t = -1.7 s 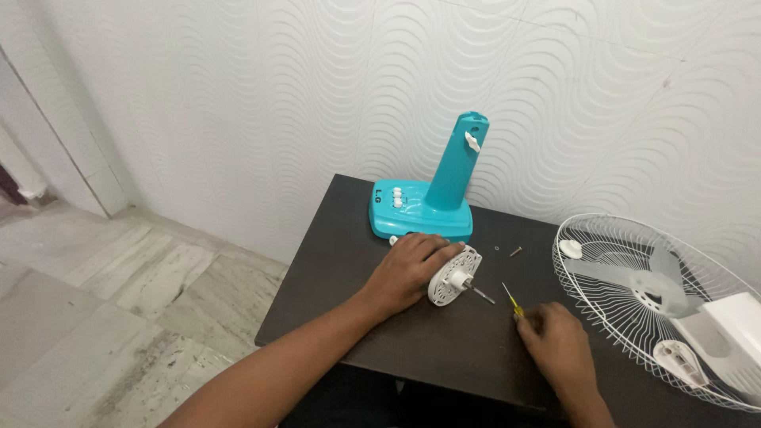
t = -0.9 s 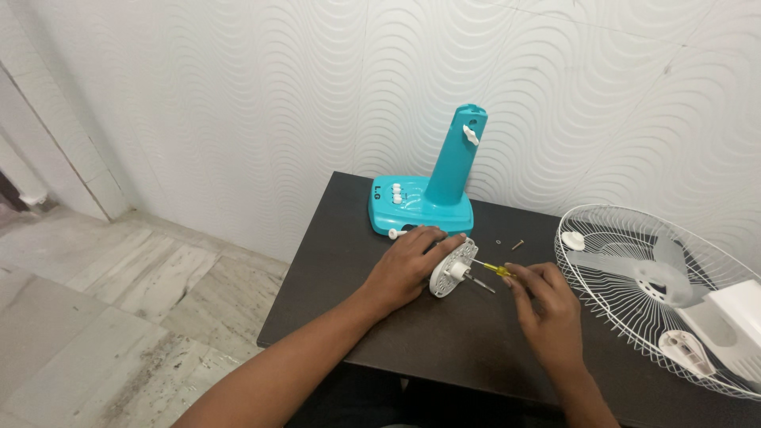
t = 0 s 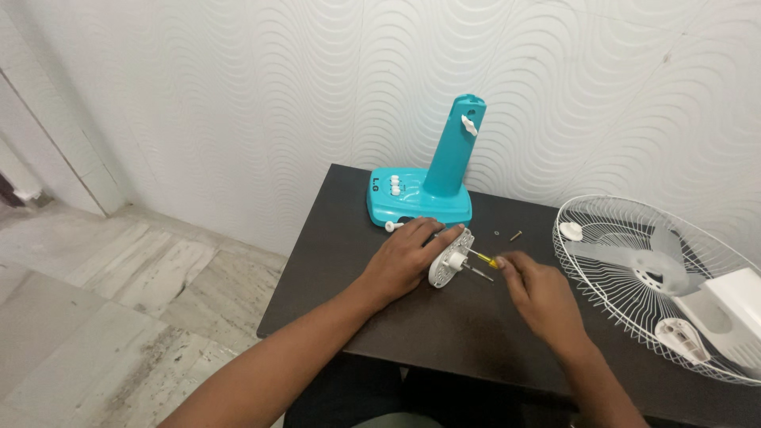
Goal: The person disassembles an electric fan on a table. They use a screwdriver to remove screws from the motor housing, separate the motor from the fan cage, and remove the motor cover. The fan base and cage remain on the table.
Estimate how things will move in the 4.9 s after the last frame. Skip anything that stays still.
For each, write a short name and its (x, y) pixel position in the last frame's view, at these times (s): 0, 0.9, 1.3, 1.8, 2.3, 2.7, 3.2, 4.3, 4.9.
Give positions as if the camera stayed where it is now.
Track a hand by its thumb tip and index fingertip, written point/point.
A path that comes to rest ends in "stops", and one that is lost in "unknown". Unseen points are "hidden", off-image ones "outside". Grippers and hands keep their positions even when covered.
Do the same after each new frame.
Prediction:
left hand: (435, 252)/(460, 225) (434, 254)/(459, 225) (438, 259)/(458, 228) (435, 262)/(460, 231) (439, 265)/(458, 232) (437, 265)/(459, 231) (437, 265)/(459, 233) stops
right hand: (494, 269)/(501, 258) (494, 267)/(497, 257) (492, 260)/(501, 273) (497, 259)/(507, 275) (496, 274)/(498, 261) (488, 274)/(494, 266) (488, 274)/(491, 261) (485, 276)/(489, 265) (484, 267)/(486, 269)

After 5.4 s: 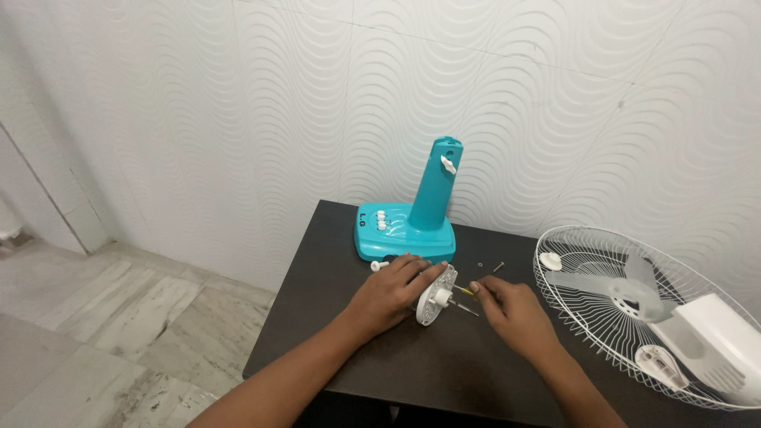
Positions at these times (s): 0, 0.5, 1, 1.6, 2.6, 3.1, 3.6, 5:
right hand: (475, 289)/(477, 297) (475, 300)/(474, 294) (471, 304)/(470, 292) (472, 299)/(471, 294) (468, 302)/(469, 294) (469, 306)/(472, 292) (470, 304)/(478, 288) (469, 300)/(471, 296)

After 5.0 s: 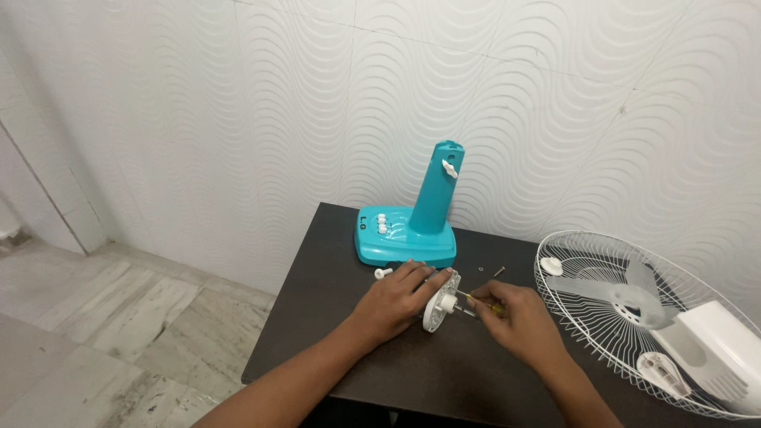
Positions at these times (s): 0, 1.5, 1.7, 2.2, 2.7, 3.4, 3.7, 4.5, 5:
yellow-handled screwdriver: (482, 302) (517, 322) (512, 318) (524, 340) stops
fan motor with white perforated plate: (436, 300) (443, 294) (441, 295) (443, 295) (467, 290) (467, 290) (467, 290) (467, 290) (448, 297)
left hand: (432, 296)/(449, 266) (429, 294)/(452, 266) (425, 295)/(452, 265) (421, 302)/(455, 263) (428, 286)/(465, 272) (539, 305)/(538, 276) (532, 303)/(539, 290) (495, 321)/(510, 284) (428, 337)/(460, 265)
right hand: (472, 302)/(474, 298) (510, 329)/(515, 311) (513, 320)/(524, 306) (580, 350)/(595, 328) (584, 349)/(592, 337) (593, 348)/(600, 336) (592, 348)/(599, 337) (536, 339)/(538, 316) (538, 320)/(526, 301)

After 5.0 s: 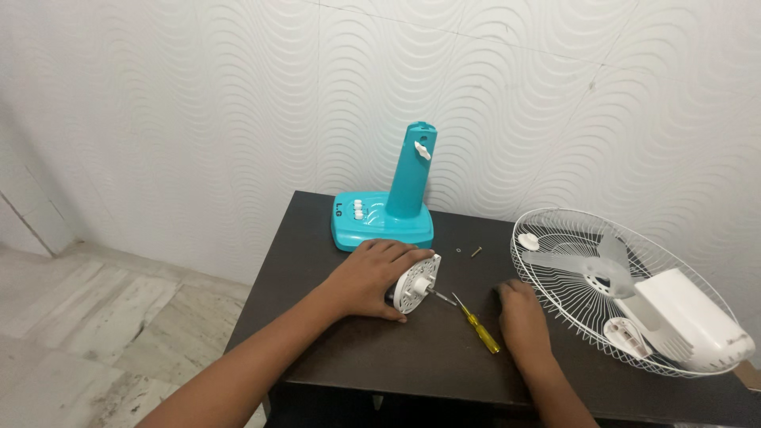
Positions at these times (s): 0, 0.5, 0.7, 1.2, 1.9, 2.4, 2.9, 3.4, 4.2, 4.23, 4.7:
fan motor with white perforated plate: (409, 283) (432, 284) (428, 272) (402, 250) (414, 270) (412, 262) (414, 267) (416, 269) (415, 273) stops
small metal screw: hidden hidden hidden hidden hidden hidden (460, 281) (427, 284) (418, 288) stops
left hand: (402, 325)/(431, 253) (426, 326)/(433, 248) (425, 315)/(419, 235) (417, 288)/(396, 227) (417, 304)/(409, 243) (415, 298)/(403, 237) (416, 297)/(408, 243) (417, 296)/(414, 245) (415, 300)/(418, 254) stops
right hand: (512, 303)/(500, 285) (503, 300)/(499, 287) (501, 303)/(500, 289) (504, 302)/(503, 290) (492, 304)/(491, 292) (496, 302)/(495, 291) (462, 287)/(462, 280) (428, 294)/(428, 281) (419, 297)/(419, 286) stops

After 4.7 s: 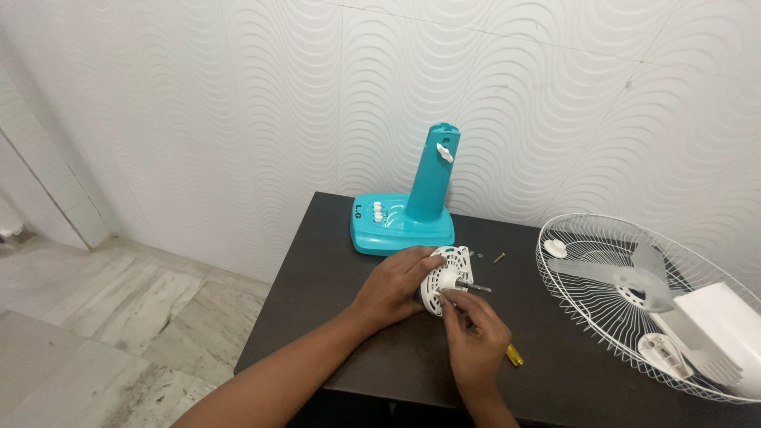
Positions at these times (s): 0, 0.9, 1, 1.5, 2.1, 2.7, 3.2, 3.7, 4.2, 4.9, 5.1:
yellow-handled screwdriver: (512, 353) (512, 353) (512, 353) (512, 353) (495, 311) (467, 288) (467, 288) (471, 294) (474, 296) (464, 290) (477, 295)
left hand: (435, 302)/(441, 257) (433, 300)/(442, 256) (435, 298)/(443, 257) (433, 300)/(443, 256) (419, 283)/(441, 247) stops
right hand: (442, 301)/(446, 290) (439, 302)/(442, 289) (442, 300)/(446, 287) (441, 303)/(441, 286) (493, 315)/(498, 306) (475, 297)/(472, 281) (472, 296)/(470, 282) (467, 300)/(472, 283) (466, 307)/(476, 285) (473, 295)/(480, 289) (473, 301)/(478, 288)

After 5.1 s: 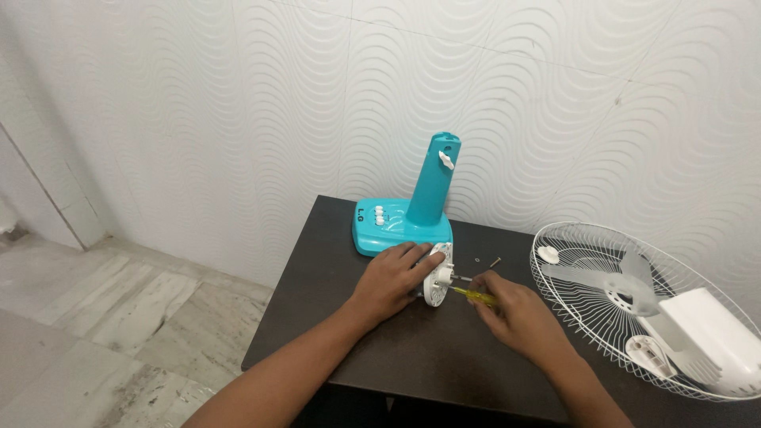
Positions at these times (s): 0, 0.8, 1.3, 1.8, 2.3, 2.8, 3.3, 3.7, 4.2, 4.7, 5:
left hand: (419, 289)/(442, 253) (421, 290)/(444, 253) (424, 287)/(443, 252) (421, 289)/(442, 252) (422, 289)/(442, 253) (421, 290)/(447, 250) (424, 296)/(451, 249) (420, 297)/(451, 251) (429, 286)/(453, 251) (433, 280)/(460, 257) (435, 282)/(463, 260)
right hand: (472, 303)/(477, 291) (474, 301)/(482, 289) (474, 298)/(480, 286) (471, 296)/(477, 288) (470, 300)/(472, 291) (464, 300)/(459, 282) (466, 308)/(463, 293) (462, 299)/(460, 290) (464, 295)/(464, 296) (470, 302)/(465, 315) (475, 303)/(467, 317)

